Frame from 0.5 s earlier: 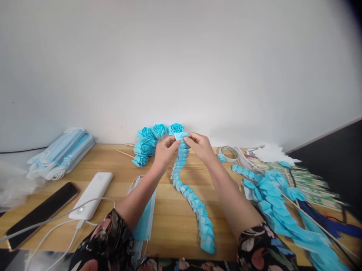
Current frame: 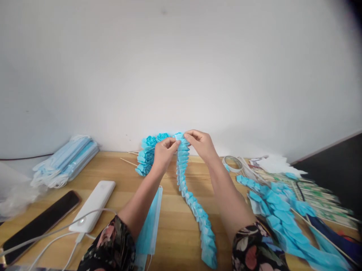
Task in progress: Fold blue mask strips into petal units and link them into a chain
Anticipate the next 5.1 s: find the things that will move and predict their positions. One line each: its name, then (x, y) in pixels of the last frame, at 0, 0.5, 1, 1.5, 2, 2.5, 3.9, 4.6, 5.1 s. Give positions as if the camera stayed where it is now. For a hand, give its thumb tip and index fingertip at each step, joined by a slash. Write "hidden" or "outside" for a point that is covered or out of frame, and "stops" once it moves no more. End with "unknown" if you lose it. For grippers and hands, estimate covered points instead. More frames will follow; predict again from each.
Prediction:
blue folded petal chain: (186, 193) (186, 191) (187, 191) (186, 190) (185, 190) (186, 191) (188, 190) (186, 186) (184, 185)
right hand: (185, 135)/(183, 138) (190, 135)/(185, 144) (187, 143)/(192, 148) (187, 143)/(191, 148) (183, 144)/(183, 148) (184, 146)/(184, 149) (184, 144)/(188, 150) (185, 143)/(188, 149) (186, 140)/(184, 147)

